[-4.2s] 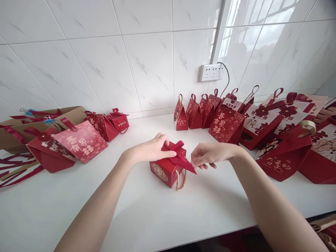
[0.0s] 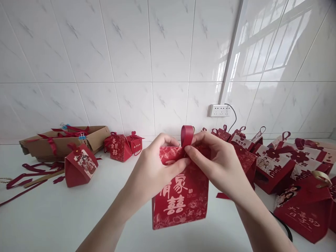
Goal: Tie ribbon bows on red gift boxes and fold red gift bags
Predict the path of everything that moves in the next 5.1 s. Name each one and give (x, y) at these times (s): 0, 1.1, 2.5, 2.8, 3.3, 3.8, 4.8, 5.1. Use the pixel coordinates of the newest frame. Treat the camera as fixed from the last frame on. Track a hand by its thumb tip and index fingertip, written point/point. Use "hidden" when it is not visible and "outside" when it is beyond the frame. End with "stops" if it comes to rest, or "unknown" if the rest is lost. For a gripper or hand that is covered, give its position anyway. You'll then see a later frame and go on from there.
red floral gift bag with ribbon loop: (180, 188) (184, 187) (182, 195) (184, 191) (188, 200) (186, 197) (186, 196) (189, 198)
left hand: (183, 155)/(177, 150) (183, 156)/(185, 143) (179, 149)/(177, 161) (182, 154)/(179, 164) (184, 158)/(186, 159) (185, 161)/(186, 155) (188, 162)/(193, 161) (186, 158)/(187, 156)
right hand: (187, 148)/(188, 149) (193, 149)/(190, 152) (197, 158)/(189, 164) (196, 161)/(194, 153) (196, 160)/(189, 160) (194, 161)/(189, 157) (196, 149)/(194, 156) (197, 157)/(191, 156)

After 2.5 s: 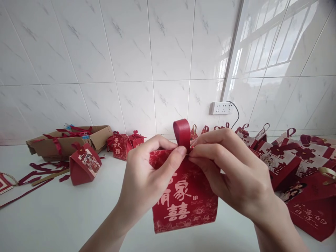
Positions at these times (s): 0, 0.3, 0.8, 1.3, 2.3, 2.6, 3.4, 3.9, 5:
red floral gift bag with ribbon loop: (184, 190) (185, 187) (190, 195) (188, 193) (188, 192) (190, 193) (189, 192) (192, 196) (194, 206)
left hand: (181, 146)/(178, 158) (183, 151)/(181, 161) (186, 155)/(187, 156) (187, 157)/(188, 151) (190, 159)/(194, 158) (187, 154)/(188, 152) (186, 155)/(184, 156) (189, 155)/(186, 159) (196, 162)/(194, 166)
right hand: (198, 154)/(191, 160) (198, 157)/(196, 149) (197, 157)/(191, 157) (195, 157)/(190, 154) (198, 146)/(195, 152) (198, 154)/(192, 152) (197, 158)/(192, 157) (197, 160)/(192, 159) (201, 144)/(205, 153)

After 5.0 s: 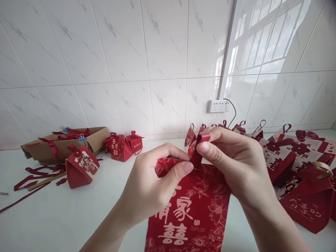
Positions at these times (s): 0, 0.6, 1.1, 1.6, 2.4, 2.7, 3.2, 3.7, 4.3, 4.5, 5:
red floral gift bag with ribbon loop: (189, 206) (214, 216) (194, 198) (191, 194) (180, 159) (172, 153) (204, 207) (183, 196) (182, 193) (181, 194) (173, 156)
left hand: (192, 161)/(190, 166) (208, 205)/(218, 210) (194, 157)/(183, 158) (194, 161)/(194, 160) (183, 156)/(188, 151) (184, 158)/(190, 157) (188, 164)/(180, 138) (180, 156)/(178, 155) (173, 149)/(171, 149) (178, 152)/(171, 148) (182, 156)/(182, 152)
right hand: (195, 144)/(200, 153) (204, 176)/(198, 177) (215, 129)/(201, 137) (197, 138)/(197, 136) (199, 135)/(198, 134) (204, 136)/(203, 137) (193, 140)/(192, 148) (198, 138)/(194, 134) (197, 156)/(190, 160) (200, 151)/(189, 158) (184, 156)/(187, 149)

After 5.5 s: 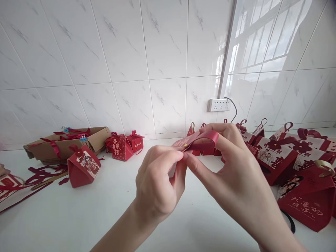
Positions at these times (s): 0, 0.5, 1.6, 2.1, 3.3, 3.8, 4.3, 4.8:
red floral gift bag with ribbon loop: (178, 147) (179, 146) (179, 149) (180, 146) (178, 164) (179, 164) (181, 167) (182, 174)
left hand: (183, 155)/(186, 159) (180, 156)/(186, 162) (183, 157)/(187, 165) (180, 157)/(184, 166) (179, 150)/(179, 147) (180, 150)/(179, 147) (175, 149)/(182, 148) (175, 151)/(184, 147)
right hand: (189, 151)/(189, 149) (190, 151)/(192, 148) (193, 152)/(191, 158) (193, 153)/(191, 155) (201, 152)/(188, 155) (195, 150)/(194, 155) (193, 151)/(192, 154) (192, 150)/(192, 155)

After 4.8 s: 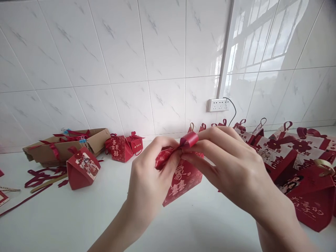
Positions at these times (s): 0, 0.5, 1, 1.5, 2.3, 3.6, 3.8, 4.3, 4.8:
red floral gift bag with ribbon loop: (181, 175) (179, 166) (177, 165) (177, 166) (182, 169) (188, 185) (188, 186) (189, 186) (190, 190)
left hand: (173, 152)/(182, 148) (175, 151)/(181, 141) (173, 153)/(187, 150) (173, 153)/(183, 146) (179, 158)/(190, 150) (185, 156)/(181, 152) (185, 157)/(182, 151) (186, 158)/(181, 152) (188, 160)/(180, 148)
right hand: (190, 150)/(191, 156) (193, 151)/(191, 155) (192, 151)/(195, 163) (190, 147)/(192, 160) (195, 154)/(198, 169) (193, 155)/(193, 160) (191, 159)/(194, 161) (190, 161)/(190, 160) (191, 155)/(189, 157)

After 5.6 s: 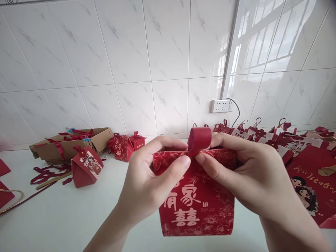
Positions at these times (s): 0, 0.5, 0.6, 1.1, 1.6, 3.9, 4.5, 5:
red floral gift bag with ribbon loop: (195, 192) (194, 192) (194, 191) (197, 191) (184, 144) (182, 156) (194, 183) (181, 153)
left hand: (187, 155)/(189, 148) (186, 154)/(187, 163) (186, 154)/(186, 164) (188, 155)/(187, 165) (185, 155)/(191, 157) (203, 188)/(216, 193) (191, 161)/(189, 156) (200, 176)/(213, 181)
right hand: (195, 157)/(194, 161) (194, 166)/(193, 155) (196, 163)/(195, 160) (197, 158)/(200, 165) (200, 148)/(191, 144) (219, 182)/(215, 188) (205, 158)/(201, 155) (234, 173)/(230, 179)

